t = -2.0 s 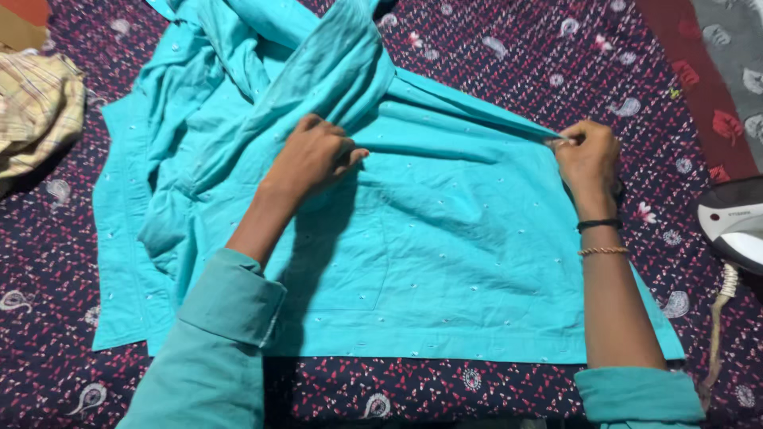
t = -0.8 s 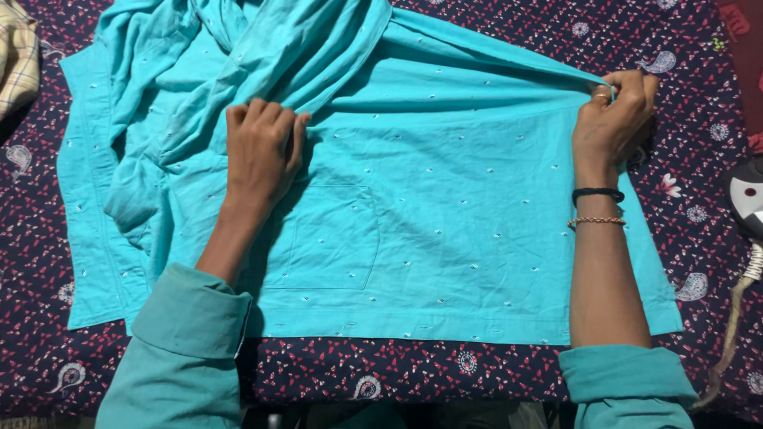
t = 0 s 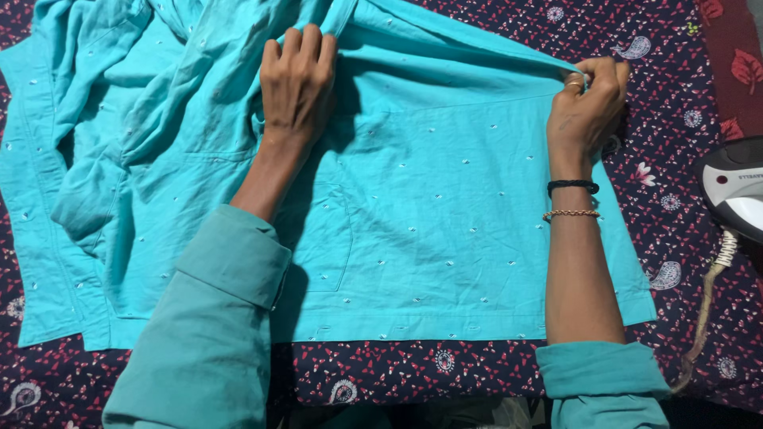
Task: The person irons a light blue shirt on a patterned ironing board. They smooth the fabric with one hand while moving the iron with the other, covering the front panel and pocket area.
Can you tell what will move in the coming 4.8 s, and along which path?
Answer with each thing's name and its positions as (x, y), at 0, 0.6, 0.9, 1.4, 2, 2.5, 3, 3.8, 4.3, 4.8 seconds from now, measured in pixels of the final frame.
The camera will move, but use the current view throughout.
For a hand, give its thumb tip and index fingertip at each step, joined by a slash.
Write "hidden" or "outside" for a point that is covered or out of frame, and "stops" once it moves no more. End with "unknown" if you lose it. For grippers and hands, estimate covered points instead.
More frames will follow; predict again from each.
light blue shirt: (328, 167) (332, 167) (328, 164) (328, 163) (325, 173) (318, 173) (318, 177) (291, 188) (290, 187) (288, 194)
left hand: (320, 58)/(322, 54) (312, 105)/(313, 48) (267, 89)/(277, 85) (272, 114)/(262, 106) (353, 173)/(349, 129) (202, 217)/(158, 177) (319, 240)/(300, 190) (122, 203)/(88, 184) (24, 207)/(11, 224) (30, 270)/(20, 270)
right hand: (576, 77)/(576, 78) (583, 77)/(584, 74) (584, 77)/(585, 74) (578, 71)/(579, 70) (468, 101)/(470, 53) (547, 140)/(575, 104) (580, 101)/(585, 104) (508, 140)/(524, 112) (506, 143)/(522, 118) (509, 142)/(522, 118)

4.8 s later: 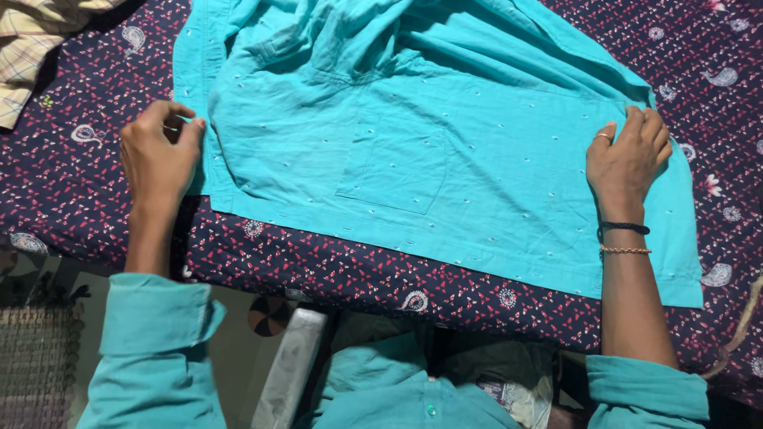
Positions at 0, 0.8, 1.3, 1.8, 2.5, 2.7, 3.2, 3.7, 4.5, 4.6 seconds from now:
light blue shirt: (420, 119) (421, 122) (420, 124) (425, 127) (488, 124) (491, 124) (477, 134) (474, 109) (442, 111) (442, 111)
left hand: (198, 120)/(190, 118) (188, 114)/(187, 114) (230, 137)/(212, 128) (193, 121)/(190, 126) (360, 175)/(342, 127) (345, 176)/(326, 133) (485, 140)/(483, 96) (457, 98)/(446, 59) (443, 93)/(439, 55) (444, 93)/(439, 55)
right hand: (611, 130)/(628, 112) (612, 133)/(627, 114) (611, 131)/(627, 113) (613, 130)/(631, 111) (697, 256)/(744, 230) (727, 253)/outside (559, 144)/(578, 112) (646, 139)/(684, 118) outside outside

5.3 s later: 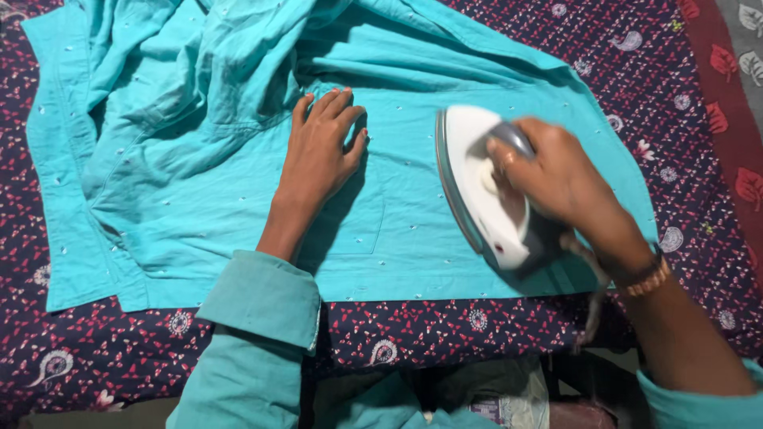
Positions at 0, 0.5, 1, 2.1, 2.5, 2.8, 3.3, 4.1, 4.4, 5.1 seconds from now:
white and grey electric iron: (501, 188) (510, 181) (482, 164) (469, 175) (493, 213) (447, 146) (482, 199) (492, 261) (477, 254) (479, 257)
left hand: (363, 135)/(360, 114) (354, 334)/(350, 304) (320, 343)/(322, 330) (351, 133)/(347, 103) (350, 132)/(346, 101) (344, 131)/(345, 102) (344, 138)/(341, 105) (347, 137)/(348, 104) stops
right hand: (496, 149)/(494, 150) (524, 165)/(507, 133) (489, 146)/(476, 113) (492, 149)/(495, 136) (486, 194)/(493, 183) (431, 107)/(457, 106) (471, 183)/(480, 172) (518, 271)/(492, 246) (482, 221)/(510, 224) (481, 220)/(516, 245)

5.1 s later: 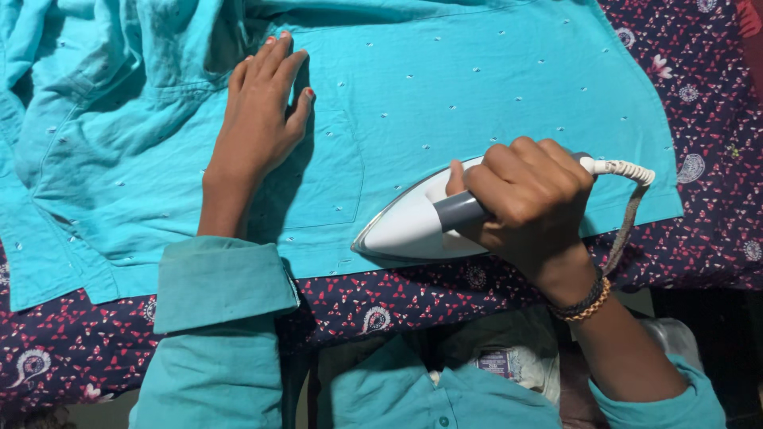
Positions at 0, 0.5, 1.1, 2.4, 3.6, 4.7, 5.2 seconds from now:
white and grey electric iron: (453, 212) (462, 136) (408, 107) (427, 121) (367, 76) (333, 59) (324, 55)
left hand: (308, 95)/(300, 54) (305, 97)/(297, 58) (289, 79)/(289, 54) (388, 171)/(356, 42) (365, 82)/(365, 27) (293, 87)/(302, 46) (286, 81)/(295, 43)
right hand: (451, 170)/(491, 195) (461, 125)/(489, 84) (416, 68)/(456, 78) (451, 75)/(454, 83) (440, 101)/(433, 87) (398, 102)/(408, 50) (361, 87)/(373, 114)

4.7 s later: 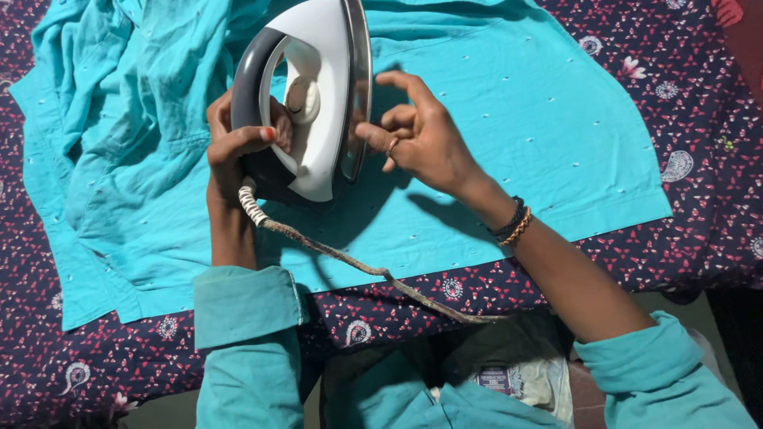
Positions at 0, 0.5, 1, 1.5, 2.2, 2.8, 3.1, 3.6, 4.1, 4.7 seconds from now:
white and grey electric iron: (304, 101) (298, 98) (301, 106) (292, 105) (300, 104) (331, 101) (406, 135) (408, 160) (419, 161) (412, 149)
left hand: (266, 130)/(278, 93) (258, 127)/(269, 91) (260, 132)/(273, 84) (247, 127)/(267, 91) (261, 125)/(271, 71) (347, 118)/(303, 40) (408, 176)/(403, 111) (316, 107)/(312, 80) (327, 117)/(326, 88) (338, 123)/(339, 92)
right hand: (365, 134)/(378, 83) (334, 122)/(358, 142) (329, 125)/(344, 146) (332, 144)/(334, 138) (345, 135)/(341, 115) (483, 5)/(501, 57) (423, 79)/(416, 49) (428, 92)/(397, 91) (376, 96)/(387, 75) (449, 68)/(443, 54)

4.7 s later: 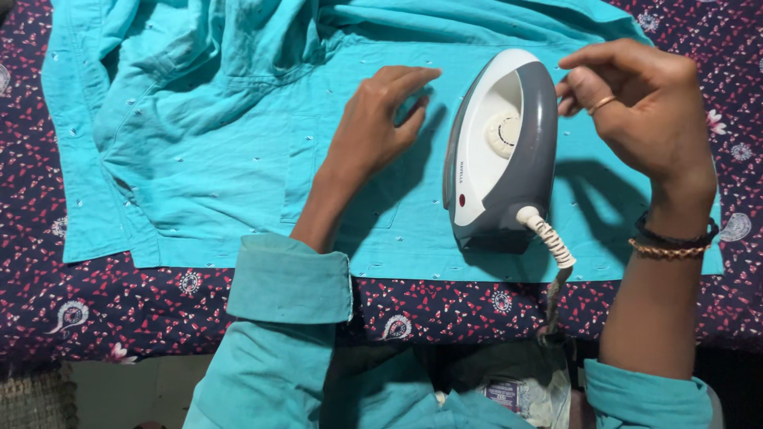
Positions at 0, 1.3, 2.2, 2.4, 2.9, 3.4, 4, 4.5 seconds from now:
white and grey electric iron: (501, 149) (500, 122) (502, 121) (500, 122) (487, 117) (525, 198) (494, 109) (511, 115)
left hand: (427, 105)/(438, 74) (534, 212)/(517, 127) (535, 217)/(526, 150) (534, 214)/(524, 150) (489, 168)/(496, 142) (400, 107)/(409, 78) (388, 95)/(373, 55) (374, 82)/(364, 47)
right hand: (573, 76)/(565, 60) (600, 210)/(612, 184) (630, 142)/(619, 147) (626, 127)/(616, 131) (481, 54)/(502, 6) (517, 143)/(517, 114) (474, 44)/(476, 25) (486, 75)/(485, 34)

